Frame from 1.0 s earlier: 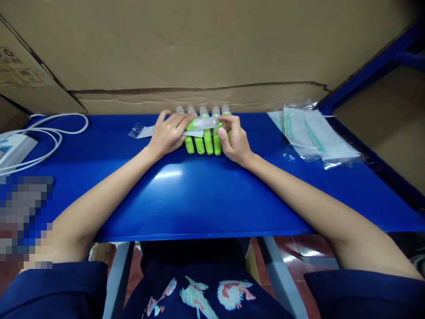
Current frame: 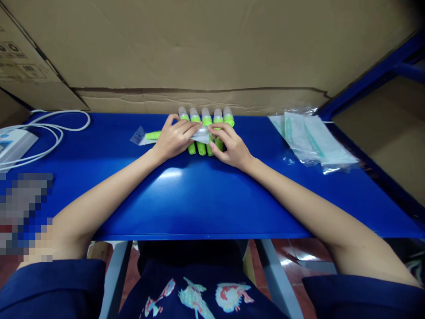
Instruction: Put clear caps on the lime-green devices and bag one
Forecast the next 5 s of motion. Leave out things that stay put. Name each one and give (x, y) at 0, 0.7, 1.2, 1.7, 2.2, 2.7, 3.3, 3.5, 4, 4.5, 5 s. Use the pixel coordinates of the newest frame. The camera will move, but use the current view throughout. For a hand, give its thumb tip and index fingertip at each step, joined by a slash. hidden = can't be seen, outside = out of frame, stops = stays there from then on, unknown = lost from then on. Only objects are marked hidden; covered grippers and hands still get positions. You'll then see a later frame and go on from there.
lime-green device with clear cap: (177, 134) (176, 134) (176, 135) (175, 133) (175, 138) (180, 142) stops
clear plastic bag with white insert: (171, 136) (172, 137) (172, 138) (171, 135) (171, 141) (175, 144) stops
left hand: (195, 135)/(201, 126) (194, 134)/(202, 123) (198, 136)/(210, 131) (197, 135)/(208, 128) (203, 141)/(210, 139) (209, 149)/(213, 147) (208, 150)/(208, 151) (207, 150)/(209, 150) (207, 149)/(211, 148) (206, 146)/(208, 146) (205, 147)/(214, 144)
right hand: (210, 144)/(204, 132) (212, 140)/(208, 130) (219, 131)/(217, 124) (225, 127)/(218, 128) (215, 130)/(214, 129) (213, 133)/(211, 135) (209, 136)/(211, 137) (212, 134)/(211, 139) (213, 136)/(208, 143) (211, 137)/(205, 138) (205, 143)/(198, 135)

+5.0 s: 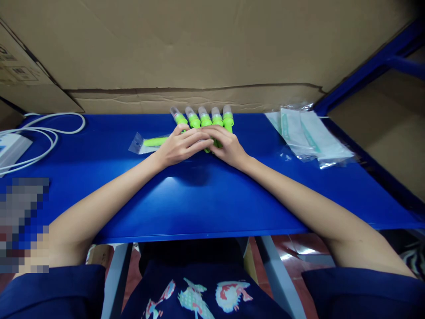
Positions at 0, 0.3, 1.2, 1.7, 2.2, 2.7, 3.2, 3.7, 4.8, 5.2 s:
lime-green device with clear cap: (175, 141) (175, 140) (177, 142) (177, 140) (179, 143) (179, 144) (177, 146) (176, 140) (143, 124) (160, 140)
clear plastic bag with white insert: (171, 144) (171, 143) (172, 142) (172, 141) (173, 143) (173, 144) (172, 146) (171, 141) (147, 131) (161, 142)
left hand: (202, 146)/(211, 143) (205, 145)/(210, 138) (205, 146)/(208, 142) (207, 147)/(196, 140) (204, 143)/(195, 146) (204, 144)/(195, 147) (206, 146)/(196, 149) (204, 137)/(190, 138) (143, 90)/(136, 109) (165, 106)/(161, 119)
right hand: (202, 142)/(195, 135) (204, 143)/(196, 135) (206, 140)/(202, 144) (202, 143)/(201, 144) (203, 145)/(200, 148) (206, 144)/(198, 146) (207, 144)/(198, 146) (201, 143)/(197, 127) (207, 139)/(198, 127) (207, 140)/(198, 133)

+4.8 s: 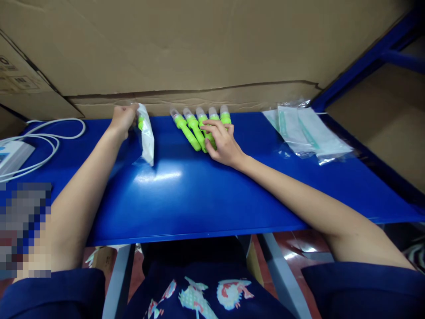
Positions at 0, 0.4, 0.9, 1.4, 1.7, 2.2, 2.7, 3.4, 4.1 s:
lime-green device with clear cap: (141, 127) (158, 142) (147, 142) (139, 137) (140, 139) (135, 143) stops
clear plastic bag with white insert: (146, 134) (160, 144) (149, 141) (141, 136) (143, 139) (139, 141) stops
clear plastic bag with green-striped white insert: (293, 129) (293, 129) (293, 129) (293, 129) (293, 129) (295, 130) (295, 127) (206, 129) (181, 121)
clear plastic bag with green-striped white insert: (320, 134) (320, 134) (320, 134) (320, 134) (320, 134) (320, 134) (320, 136) (282, 133) (281, 133)
left hand: (140, 94)/(135, 113) (163, 108)/(159, 121) (158, 125)/(159, 122) (146, 110)/(146, 115) (152, 106)/(151, 113) (167, 112)/(167, 117) (170, 117)/(170, 122) (170, 114)/(172, 115) (182, 126)/(179, 115)
right hand: (205, 139)/(196, 128) (205, 140)/(196, 134) (196, 151)/(187, 148) (231, 115)/(233, 107) (260, 125)/(270, 116) (276, 127)/(284, 115) (280, 120)/(279, 117) (213, 132)/(201, 131) (214, 128)/(210, 101)

